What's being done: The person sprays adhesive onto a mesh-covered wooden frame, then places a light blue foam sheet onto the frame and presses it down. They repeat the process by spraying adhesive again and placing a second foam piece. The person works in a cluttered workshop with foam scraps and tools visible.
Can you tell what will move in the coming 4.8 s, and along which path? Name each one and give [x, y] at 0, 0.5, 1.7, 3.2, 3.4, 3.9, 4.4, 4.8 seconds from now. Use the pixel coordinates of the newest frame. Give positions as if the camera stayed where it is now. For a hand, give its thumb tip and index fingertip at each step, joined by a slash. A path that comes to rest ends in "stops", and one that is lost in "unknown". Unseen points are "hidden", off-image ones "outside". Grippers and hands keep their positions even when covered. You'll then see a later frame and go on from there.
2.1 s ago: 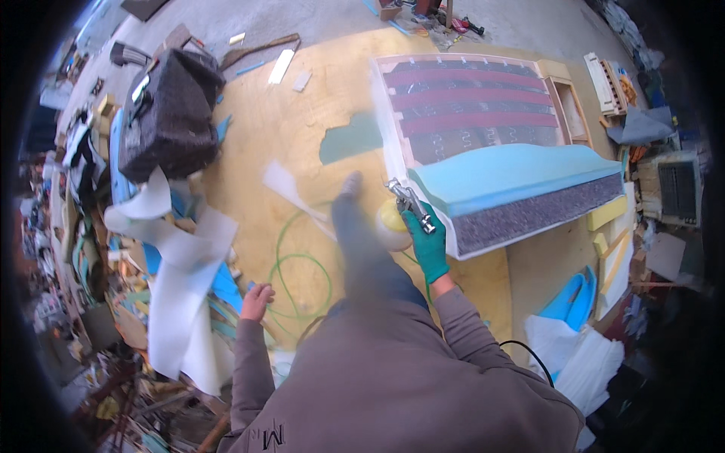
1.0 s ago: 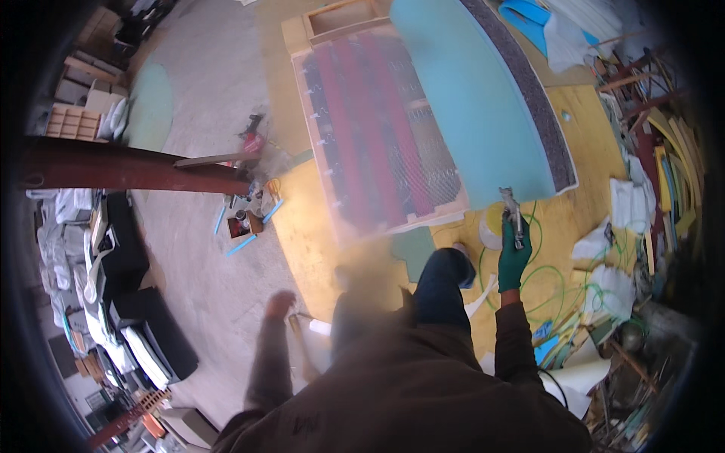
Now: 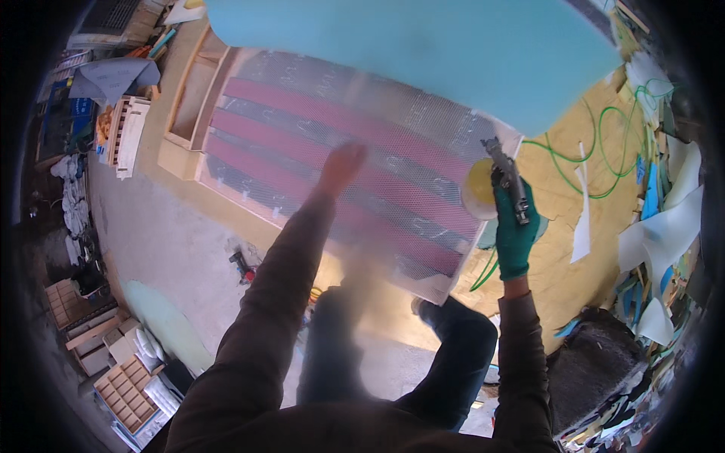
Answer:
adhesive spray gun with yellow-lidded cup: [498, 186] [477, 171] [418, 130] [409, 115] [412, 119] [507, 182] [534, 255] [540, 263]
large light blue foam sheet: [419, 48] [427, 91] [451, 94] [454, 88] [453, 85] [430, 82] [432, 73] [408, 59]
green air hose: [583, 159] [531, 172] [505, 176] [507, 181] [504, 180] [486, 258] [553, 158] [553, 158]
left hand: [366, 153]/[360, 150] [393, 69]/[394, 62] [386, 39]/[378, 34] [398, 48]/[387, 40] [402, 51]/[390, 43] [397, 68]/[385, 62] [404, 53]/[393, 50] [359, 50]/[350, 47]
right hand: [499, 188]/[507, 172] [480, 176]/[484, 163] [425, 141]/[423, 131] [409, 122]/[412, 112] [413, 126]/[416, 116] [516, 202]/[524, 189] [522, 265]/[530, 258] [523, 281]/[529, 275]

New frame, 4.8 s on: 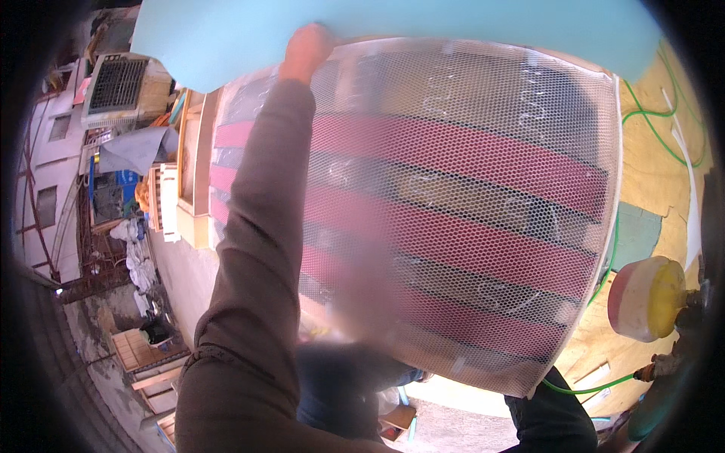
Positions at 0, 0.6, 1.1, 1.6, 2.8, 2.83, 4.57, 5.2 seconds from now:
adhesive spray gun with yellow-lidded cup: [666, 301] [658, 323] hidden hidden hidden hidden hidden hidden
large light blue foam sheet: [397, 18] outside stops
green air hose: [657, 116] [611, 194] [631, 207] hidden hidden hidden hidden hidden
left hand: [335, 40]/[325, 41] [446, 47]/[444, 48] [327, 414]/[326, 409] [379, 421]/[388, 411] unknown
right hand: [644, 338]/[651, 324] [647, 364]/[649, 351] unknown

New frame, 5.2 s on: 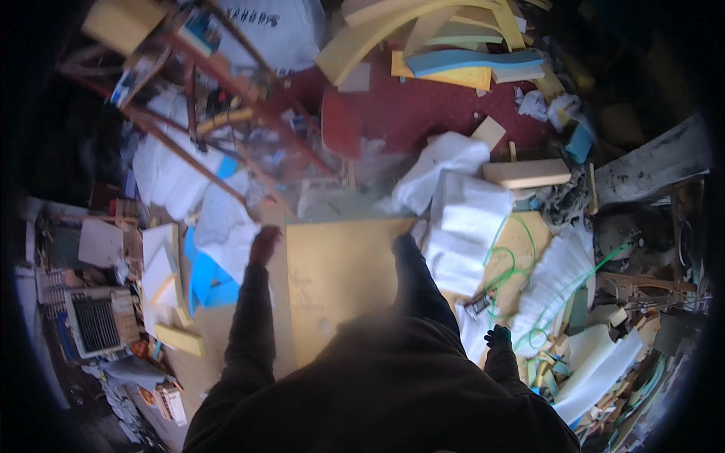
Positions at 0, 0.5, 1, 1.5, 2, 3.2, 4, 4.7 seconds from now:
thick curved blue foam strip: [470, 61] [470, 61] [470, 61] [463, 59] [570, 93] outside outside outside
left hand: [278, 234]/[281, 234] [349, 156]/[349, 162] [411, 91]/[407, 95] [433, 59]/[429, 62] [570, 83]/[568, 69] unknown
right hand: [495, 325]/[492, 328] [515, 158]/[509, 153] [441, 265]/[444, 260] [438, 203]/[431, 210] [508, 274]/[508, 274] outside outside outside

